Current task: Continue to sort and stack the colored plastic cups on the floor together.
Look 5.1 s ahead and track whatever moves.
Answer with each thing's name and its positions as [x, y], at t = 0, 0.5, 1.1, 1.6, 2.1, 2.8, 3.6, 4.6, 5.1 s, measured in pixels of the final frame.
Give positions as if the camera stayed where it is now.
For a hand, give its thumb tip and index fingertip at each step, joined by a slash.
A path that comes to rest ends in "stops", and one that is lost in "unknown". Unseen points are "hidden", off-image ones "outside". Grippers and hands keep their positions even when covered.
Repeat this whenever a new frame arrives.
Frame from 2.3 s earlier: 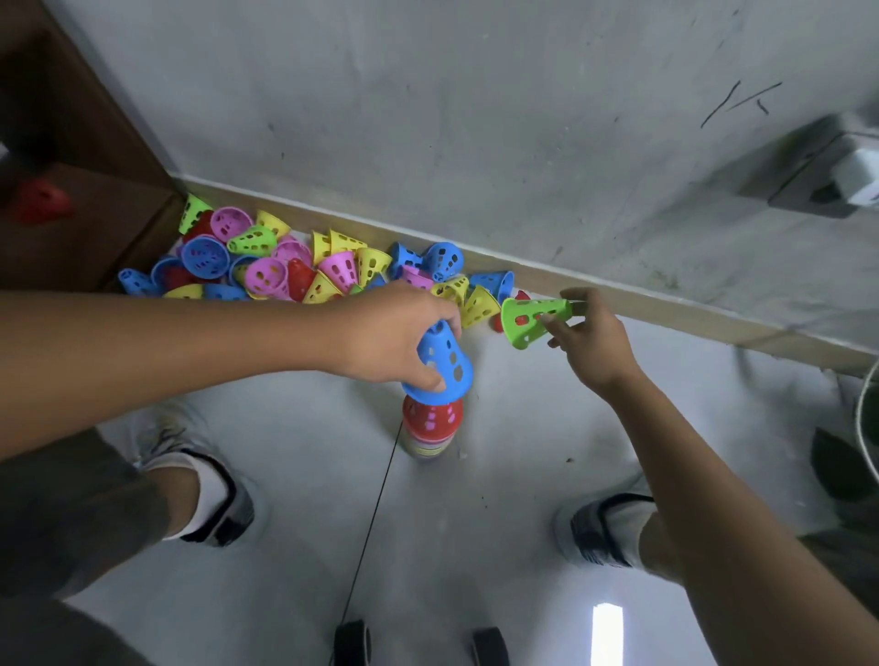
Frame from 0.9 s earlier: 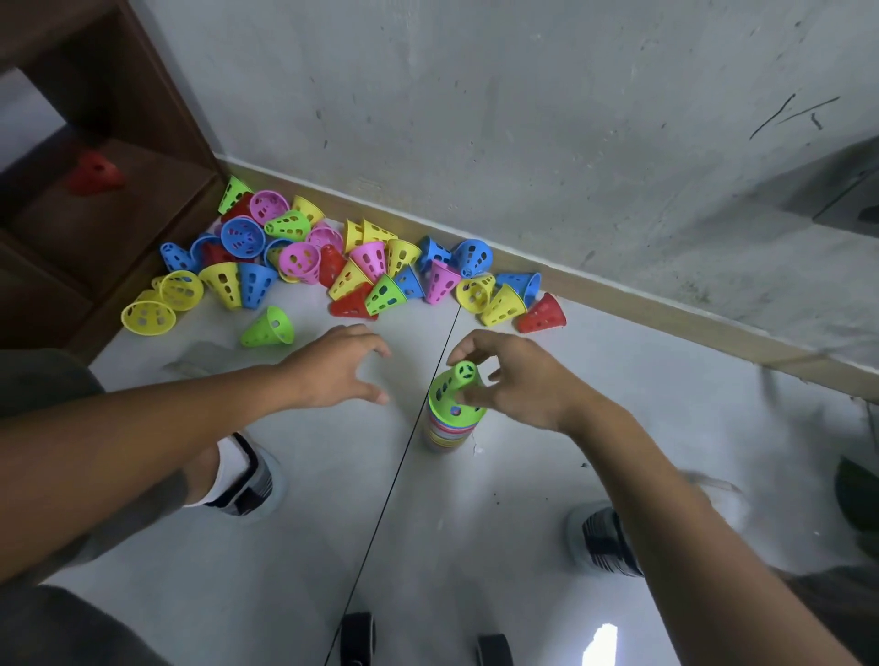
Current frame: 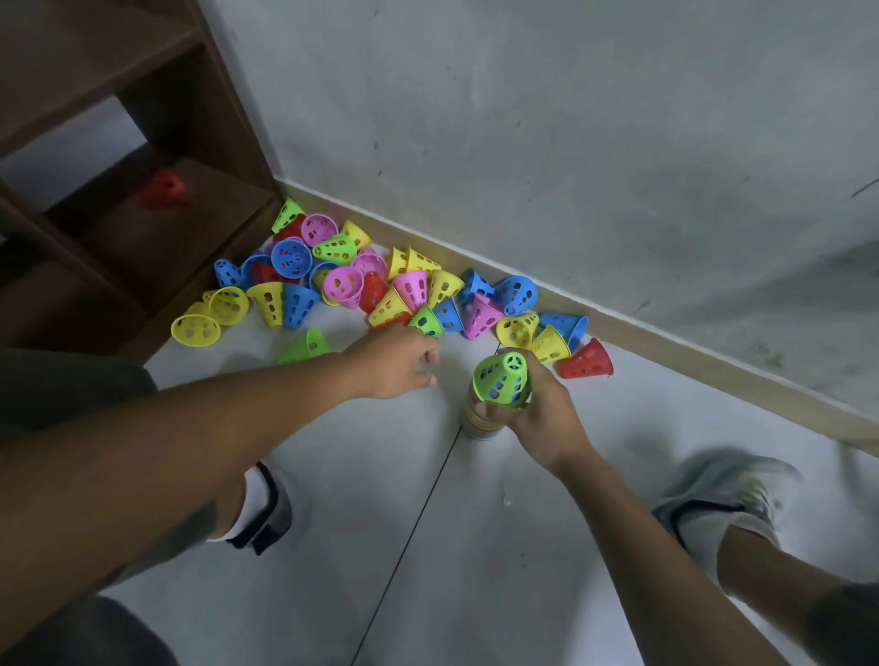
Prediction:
green perforated cup: [501, 380] [501, 362] [501, 362] [501, 362] [501, 362] [501, 362] hidden hidden hidden
green perforated cup: [426, 324] [426, 324] [431, 329] [416, 341] [505, 275] [517, 329] [510, 366] hidden hidden
red perforated cup: [586, 361] [586, 361] [586, 361] [562, 360] [568, 300] [640, 271] [491, 324] [502, 358] [505, 361]
left hand: [433, 380]/[432, 362] [445, 330]/[444, 305] [427, 341]/[427, 324] [429, 338]/[423, 322] [498, 248]/[500, 248] [489, 334]/[530, 311] [492, 378]/[503, 335] [494, 369]/[525, 313] [428, 344]/[439, 320]
right hand: [478, 410]/[497, 361] [517, 406]/[516, 324] [588, 386]/[587, 361] [569, 365]/[566, 355] [603, 302]/[593, 292] [625, 309]/[634, 269] [536, 335]/[540, 307] [553, 368]/[544, 331] [567, 353]/[565, 333]

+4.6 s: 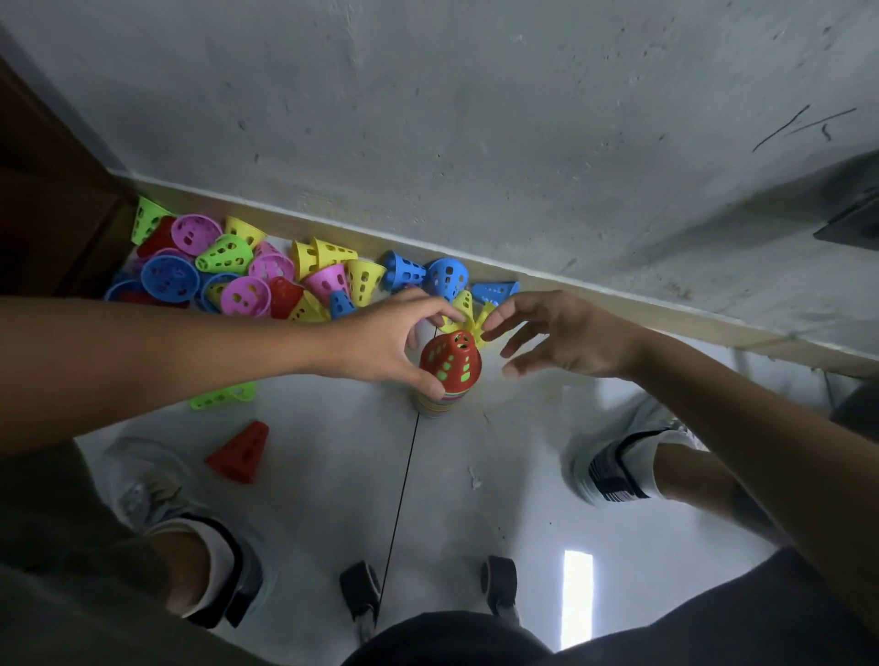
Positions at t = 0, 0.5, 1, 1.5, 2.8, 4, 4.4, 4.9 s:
green perforated cup: [224, 395] [224, 395] [224, 395] [228, 392] [389, 250] [456, 351] [452, 362] [452, 362]
yellow perforated cup: [485, 324] [485, 324] [486, 321] [487, 327] [468, 290] hidden hidden hidden
left hand: [447, 389]/[466, 315] [367, 361]/[372, 328] [247, 387]/[255, 353] [236, 405]/[236, 384] [360, 254]/[364, 255] [439, 376]/[446, 330] [416, 387]/[420, 333] [357, 361]/[360, 319]
right hand: [508, 374]/[491, 334] [511, 335]/[505, 313] [490, 338]/[487, 317] [491, 337]/[489, 322] [494, 338]/[454, 283] [516, 381]/[508, 343] [512, 380]/[501, 333] [493, 369]/[491, 326]

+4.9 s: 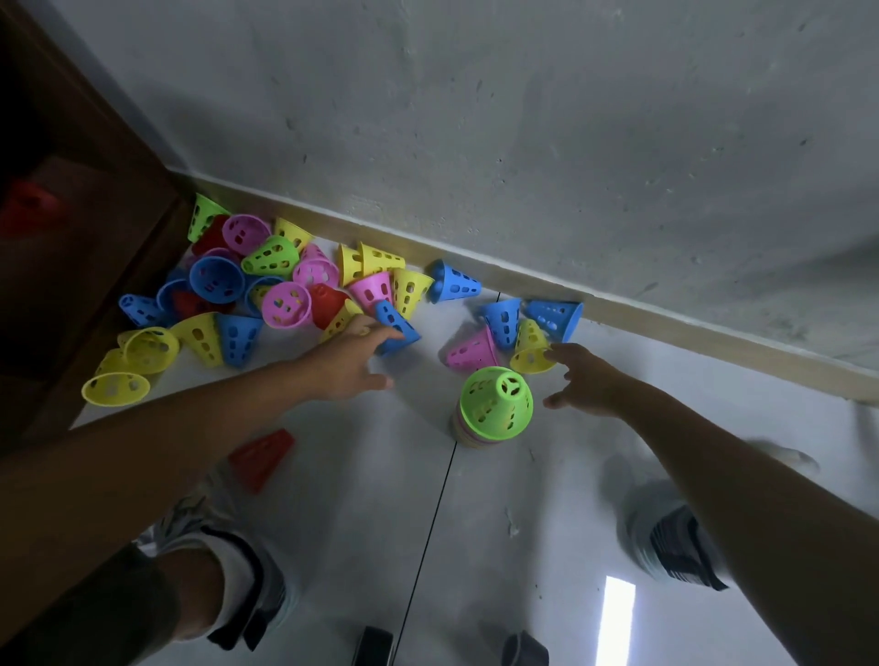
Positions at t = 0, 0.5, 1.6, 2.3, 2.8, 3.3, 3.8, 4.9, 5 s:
red perforated cup: [261, 459] [261, 459] [261, 459] [261, 459] [261, 459] [261, 459] [261, 459] [290, 425] [310, 414]
yellow perforated cup: [532, 349] [536, 324] [535, 340] [501, 418] [506, 432] hidden hidden hidden hidden
blue perforated cup: [396, 328] [406, 337] [412, 354] [435, 301] [518, 339] [504, 406] [500, 401] stops
pink perforated cup: [472, 353] [472, 353] [472, 353] [472, 353] [472, 353] [472, 353] [472, 353] [454, 349] [455, 341]
left hand: [393, 382]/[400, 335] [403, 383]/[406, 359] [409, 393]/[417, 351] [434, 329]/[452, 304] [516, 355]/[537, 343] [498, 402]/[499, 437] [365, 378]/[356, 389] [307, 415]/[299, 396] [332, 404]/[318, 390]
right hand: [544, 403]/[546, 352] [547, 356]/[555, 327] [574, 335]/[562, 371] [532, 393]/[539, 431] [566, 355]/[559, 383] [553, 332]/[541, 351] [510, 314]/[491, 343] [498, 305]/[480, 337] [500, 305]/[484, 326]

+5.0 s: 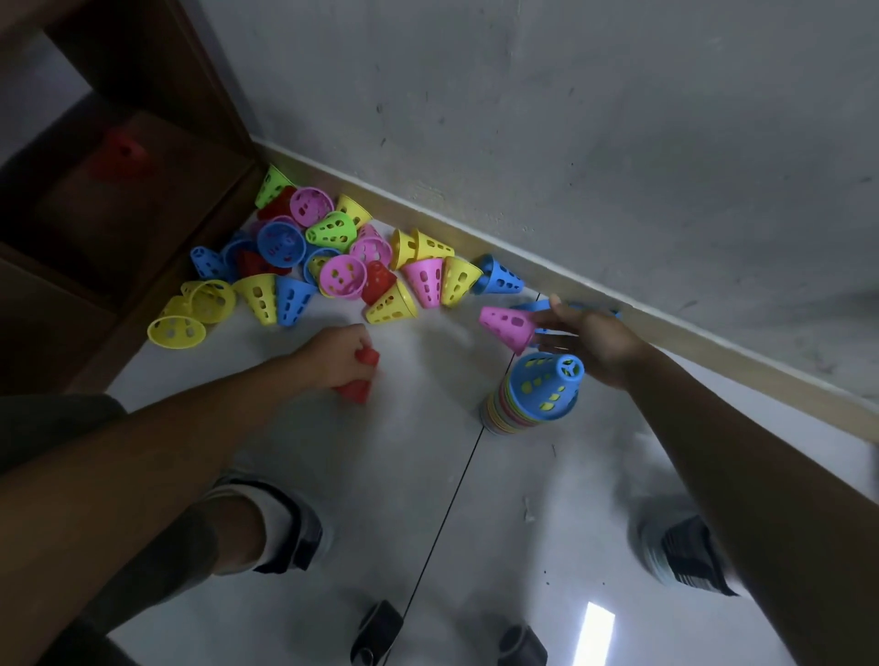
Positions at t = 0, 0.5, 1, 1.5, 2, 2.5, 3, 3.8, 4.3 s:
red perforated cup: [358, 378] [447, 331] [508, 246] [557, 296] [558, 387] [547, 384] stops
pink perforated cup: [508, 327] [566, 278] [570, 345] [546, 381] hidden hidden hidden hidden hidden
yellow perforated cup: [391, 305] [391, 305] [391, 305] [391, 305] [391, 305] [391, 305] [391, 305] [453, 294] [544, 261]
blue perforated cup: [599, 324] [599, 324] [599, 324] [599, 324] [599, 324] [599, 324] [599, 324] [558, 309] [571, 276]
left hand: [375, 373]/[364, 358] [466, 315]/[454, 309] [511, 217]/[508, 214] [568, 274]/[555, 249] [573, 396]/[584, 357] [457, 365]/[459, 327] [400, 328]/[405, 288] [448, 286]/[433, 295] [519, 256]/[511, 256]
right hand: [552, 300]/[532, 319] [594, 301]/[597, 279] [616, 369]/[585, 324] [592, 389]/[594, 377] [635, 366]/[630, 367] [616, 356]/[615, 349] [580, 342]/[597, 317] [559, 314]/[555, 313] [587, 281]/[586, 275]

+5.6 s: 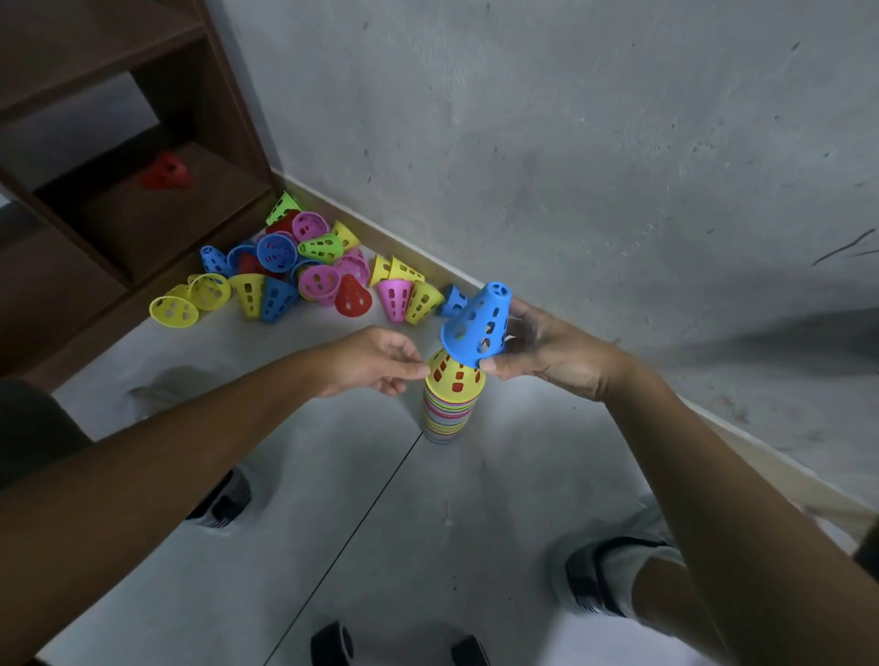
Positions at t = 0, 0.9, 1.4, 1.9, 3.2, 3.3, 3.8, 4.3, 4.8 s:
blue perforated cup: [478, 325] [456, 376] [456, 376] [456, 376] [456, 376] [456, 376] hidden hidden hidden
blue perforated cup: [464, 338] [464, 338] [464, 338] [474, 342] [481, 301] [471, 318] [457, 369] stops
yellow perforated cup: [423, 302] [423, 302] [423, 302] [415, 325] [398, 267] [397, 270] [438, 280] [442, 325] [470, 333]
pink perforated cup: [394, 298] [394, 298] hidden hidden [351, 254] [344, 260] [388, 290] [384, 336] [397, 346]
left hand: [429, 371]/[423, 370] [405, 338]/[397, 327] [413, 312]/[418, 281] [411, 315]/[407, 305] [370, 239]/[369, 235] [368, 242]/[364, 235] [406, 249]/[398, 255] [416, 293]/[406, 309] [424, 318]/[420, 327]
right hand: [483, 371]/[468, 318] [488, 367]/[476, 331] [474, 338]/[471, 318] [483, 343]/[484, 342] [509, 286]/[502, 282] [500, 301]/[496, 298] [477, 342]/[478, 341] [480, 352]/[469, 305] [459, 363]/[449, 316]

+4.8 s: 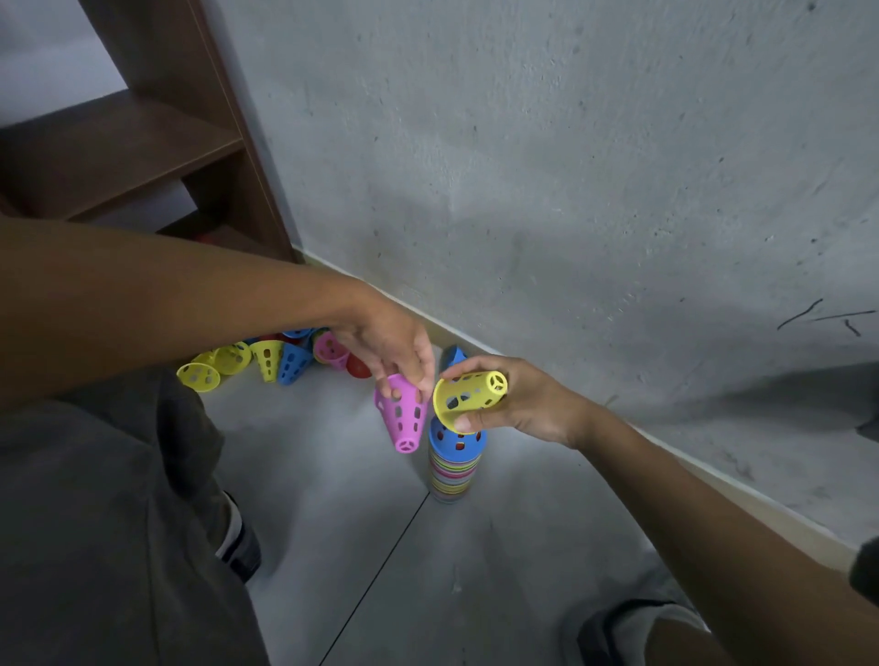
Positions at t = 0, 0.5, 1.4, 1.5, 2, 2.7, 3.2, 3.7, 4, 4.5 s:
stack of colored cups: [453, 466] [453, 466] [453, 465] [452, 465] [394, 435] [330, 410] stops
yellow perforated cup: [468, 397] [457, 426] hidden hidden hidden hidden hidden hidden hidden hidden
pink perforated cup: [402, 411] [416, 377] [460, 435] [458, 434] [386, 405] [313, 374] stops
blue perforated cup: [294, 363] [294, 363] [294, 363] [294, 363] [294, 363] [294, 363] [294, 363] [294, 363] [290, 365] [293, 393]
yellow perforated cup: [412, 341] [412, 341] [412, 341] [412, 341] [412, 341] [412, 341] [412, 341] [412, 341] [402, 346] [409, 362]
left hand: [426, 384]/[423, 392] [452, 380]/[443, 377] [476, 410]/[459, 411] [471, 407]/[454, 412] [388, 362]/[388, 387] [254, 347]/[248, 357] [261, 370]/[256, 368] [284, 367]/[288, 338] [282, 370]/[285, 343] [279, 386]/[282, 373]
right hand: [458, 426]/[449, 382] [453, 456]/[449, 411] [453, 508]/[445, 441] [449, 506]/[441, 440] [387, 463]/[381, 431] [323, 440]/[341, 398] [381, 405]/[383, 364] [398, 365]/[388, 326] [398, 361]/[386, 321] [399, 368]/[397, 341]

